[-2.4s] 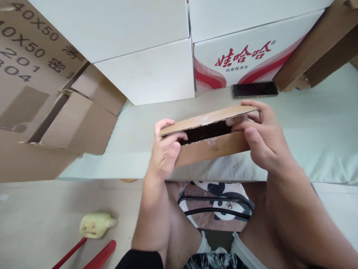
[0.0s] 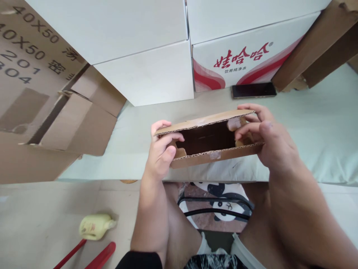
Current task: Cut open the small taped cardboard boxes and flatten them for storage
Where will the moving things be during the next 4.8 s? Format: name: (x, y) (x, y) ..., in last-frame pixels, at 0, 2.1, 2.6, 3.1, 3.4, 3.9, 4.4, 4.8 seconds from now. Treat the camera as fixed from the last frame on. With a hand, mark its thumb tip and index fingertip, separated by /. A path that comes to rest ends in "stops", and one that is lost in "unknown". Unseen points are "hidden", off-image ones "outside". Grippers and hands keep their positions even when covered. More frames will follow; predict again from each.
narrow brown cardboard box: (209, 139) (211, 138) (210, 136) (212, 131) (213, 129) (210, 127) (204, 123) (206, 122)

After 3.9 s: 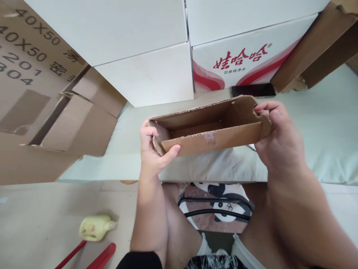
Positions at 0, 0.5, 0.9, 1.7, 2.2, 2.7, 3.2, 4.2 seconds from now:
left hand: (180, 146)/(158, 137) (180, 146)/(159, 131) (181, 151)/(158, 126) (191, 166)/(161, 119) stops
right hand: (264, 109)/(259, 111) (245, 119)/(242, 115) (250, 116)/(250, 115) (254, 117)/(253, 112) (254, 116)/(253, 112) stops

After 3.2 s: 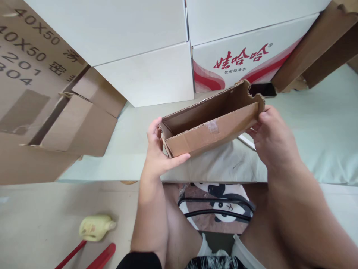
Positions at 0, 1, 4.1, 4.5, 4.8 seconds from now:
narrow brown cardboard box: (211, 121) (212, 121) hidden (231, 105) (216, 101)

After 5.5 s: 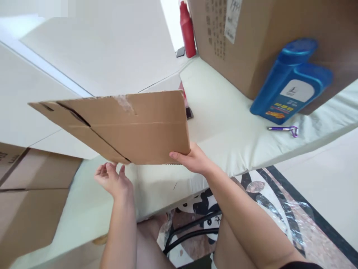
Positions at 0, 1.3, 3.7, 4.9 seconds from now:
narrow brown cardboard box: (131, 129) (198, 70) hidden (194, 86)
small taped brown cardboard box: (28, 223) (28, 223) outside (107, 168)
white utility knife: hidden (193, 156) outside (129, 182)
left hand: (110, 161)/(106, 166) (208, 91)/(206, 97) (76, 204)/(77, 210) (95, 197)/(115, 176)
right hand: (168, 153)/(169, 154) (212, 124)/(208, 119) outside (140, 168)/(139, 178)

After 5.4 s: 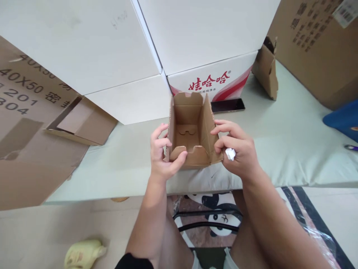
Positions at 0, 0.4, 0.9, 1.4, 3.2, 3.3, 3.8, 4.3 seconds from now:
small taped brown cardboard box: (191, 132) (193, 147) (188, 158) (196, 160) (197, 147) (197, 147) (205, 153) (204, 153)
white utility knife: (230, 154) (290, 132) (233, 140) (236, 133) (236, 135) (235, 135) (314, 146) (252, 141)
left hand: (186, 152)/(172, 147) (172, 153)/(156, 149) (171, 154)/(167, 142) (176, 184)/(188, 159) (167, 140)/(166, 143) (161, 139)/(162, 138) (185, 159)/(189, 151) (189, 161)/(192, 151)
right hand: (219, 146)/(218, 156) (261, 124)/(251, 123) (214, 140)/(216, 147) (216, 135)/(218, 126) (223, 139)/(223, 124) (222, 139)/(223, 126) (299, 124)/(286, 131) (227, 137)/(231, 146)

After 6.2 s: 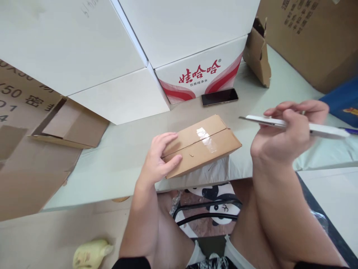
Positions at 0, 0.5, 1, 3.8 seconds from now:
small taped brown cardboard box: (200, 147) (194, 142) (197, 144) hidden
white utility knife: (296, 126) (242, 123) hidden (212, 131)
left hand: (179, 154)/(178, 138) (158, 139)/(154, 150) (169, 148)/(174, 139) (136, 145)/(138, 144)
right hand: (283, 116)/(299, 114) (226, 123)/(223, 122) (227, 120)/(225, 118) unknown

